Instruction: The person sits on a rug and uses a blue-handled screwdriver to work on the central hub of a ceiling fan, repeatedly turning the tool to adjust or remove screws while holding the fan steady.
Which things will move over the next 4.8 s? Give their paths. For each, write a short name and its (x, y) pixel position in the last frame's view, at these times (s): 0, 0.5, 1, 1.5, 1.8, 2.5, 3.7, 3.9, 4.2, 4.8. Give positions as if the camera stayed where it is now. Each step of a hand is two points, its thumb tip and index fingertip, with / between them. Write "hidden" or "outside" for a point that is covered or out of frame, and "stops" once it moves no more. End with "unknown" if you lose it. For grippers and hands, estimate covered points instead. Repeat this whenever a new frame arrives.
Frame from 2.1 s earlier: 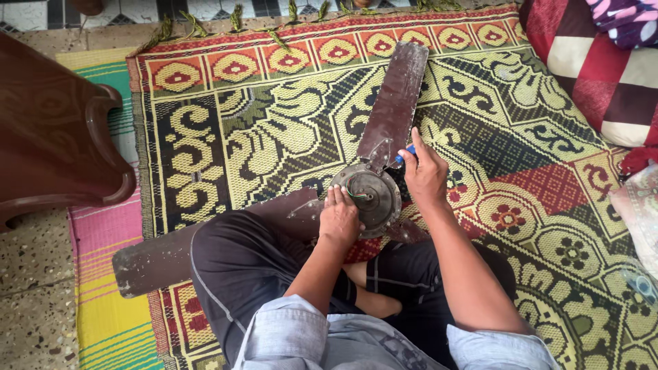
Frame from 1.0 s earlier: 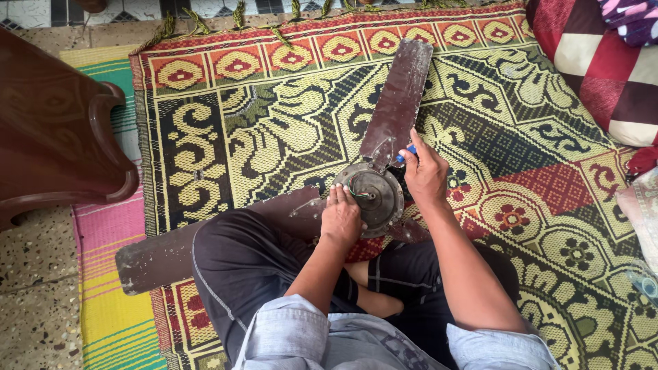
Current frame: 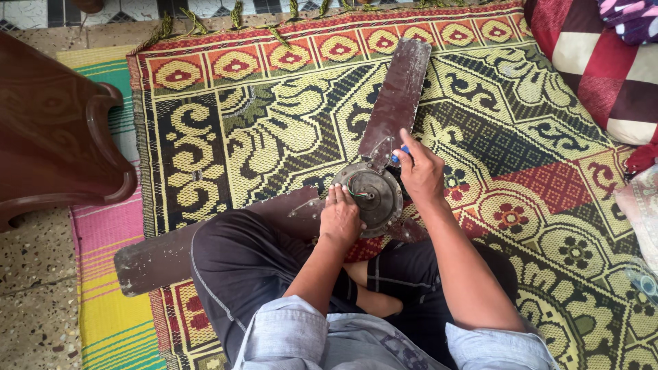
blue-handled screwdriver: (397, 156) (395, 155) (397, 155) (397, 165) (425, 157) (406, 155) (394, 149) (394, 150) stops
right hand: (397, 150)/(403, 129) (402, 148)/(397, 126) (398, 147)/(404, 134) (390, 164)/(397, 155) (433, 153)/(449, 134) (415, 144)/(422, 136) (395, 141)/(407, 125) (393, 143)/(399, 127) (401, 138)/(409, 132) (402, 142)/(407, 122)

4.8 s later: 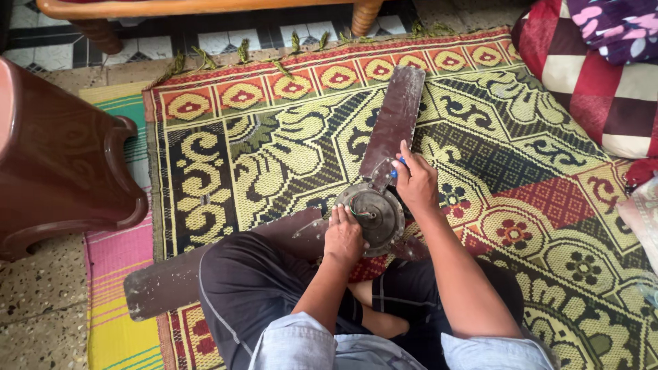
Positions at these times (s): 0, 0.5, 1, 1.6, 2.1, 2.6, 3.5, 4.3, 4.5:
blue-handled screwdriver: (395, 172) (396, 174) (398, 177) (401, 202) (403, 220) (389, 218) stops
left hand: (366, 246)/(345, 207) (365, 246)/(343, 206) (365, 246)/(343, 207) (357, 247)/(336, 206) (352, 248)/(334, 207) (344, 214)/(335, 211) (382, 198)/(377, 196) (375, 198)/(379, 193) (374, 197)/(379, 191)
right hand: (398, 161)/(402, 142) (397, 165)/(404, 145) (401, 169)/(409, 158) (424, 221)/(422, 206) (364, 252)/(397, 210) (362, 253)/(389, 215) (367, 251)/(389, 223) stops

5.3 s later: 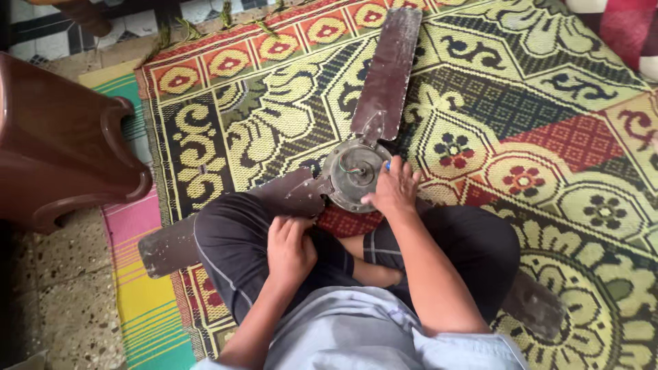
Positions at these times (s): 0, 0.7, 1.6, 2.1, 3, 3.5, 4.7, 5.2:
blue-handled screwdriver: (388, 166) (380, 173) (347, 178) (345, 176) (339, 178) stops
left hand: (305, 233)/(312, 220) (327, 220)/(307, 194) (334, 218)/(315, 193) stops
right hand: (362, 200)/(388, 163) (386, 162)/(391, 152) (357, 174)/(351, 151) (353, 174)/(347, 155) (345, 178)/(337, 154) (339, 167)/(342, 147) (343, 170)/(334, 154) (335, 168)/(337, 152)

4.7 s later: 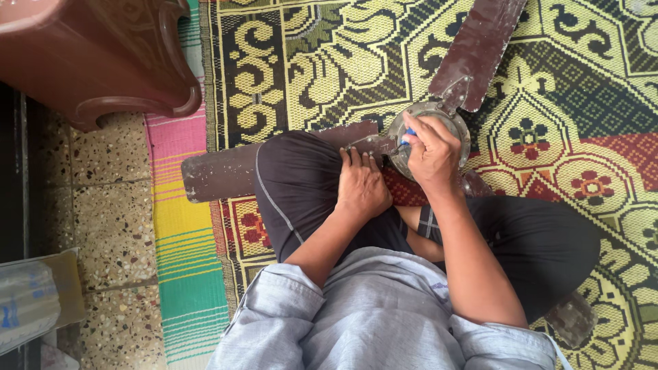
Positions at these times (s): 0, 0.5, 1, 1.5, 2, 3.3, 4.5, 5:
blue-handled screwdriver: (405, 142) (406, 137) (408, 138) (407, 139) (407, 138) (409, 141) (418, 135) (417, 136)
left hand: (382, 184)/(366, 155) (382, 184)/(366, 155) (382, 185)/(365, 154) (383, 185)/(366, 154) (384, 186)/(366, 155) (377, 135)/(380, 122) (378, 141)/(375, 129) (378, 145)/(376, 132)
right hand: (411, 133)/(407, 112) (403, 129)/(412, 110) (421, 132)/(410, 113) (411, 133)/(414, 109) (407, 133)/(415, 110) (419, 142)/(412, 120) (425, 130)/(431, 106) (427, 132)/(426, 106)

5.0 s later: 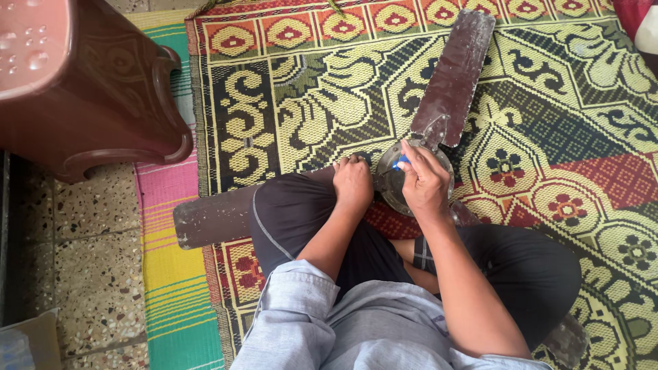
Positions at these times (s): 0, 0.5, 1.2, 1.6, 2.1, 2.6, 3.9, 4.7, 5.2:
blue-handled screwdriver: (397, 164) (395, 164) (391, 162) (388, 162) (382, 156) (383, 159) (388, 154) (394, 159) (396, 160)
right hand: (406, 161)/(402, 138) (389, 157)/(398, 134) (397, 156)/(386, 141) (385, 151)/(390, 132) (375, 157)/(382, 144) (383, 151)/(385, 142) (383, 157)/(386, 138) (395, 154)/(395, 135) (398, 153)/(400, 132)

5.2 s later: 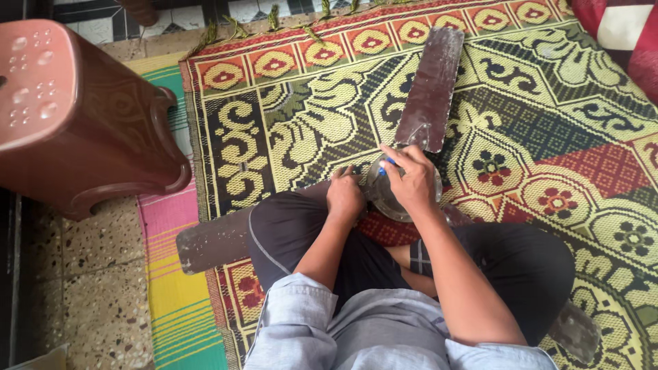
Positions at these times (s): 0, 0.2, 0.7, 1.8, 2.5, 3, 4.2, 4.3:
blue-handled screwdriver: (383, 169) (386, 170) (395, 184) (388, 182) stops
right hand: (385, 162)/(384, 142) (395, 166)/(384, 146) (408, 183)/(397, 163) (391, 179)/(390, 157) (384, 181)/(388, 159) (385, 179)/(388, 159) (380, 177)/(384, 164) (377, 179)/(383, 166)

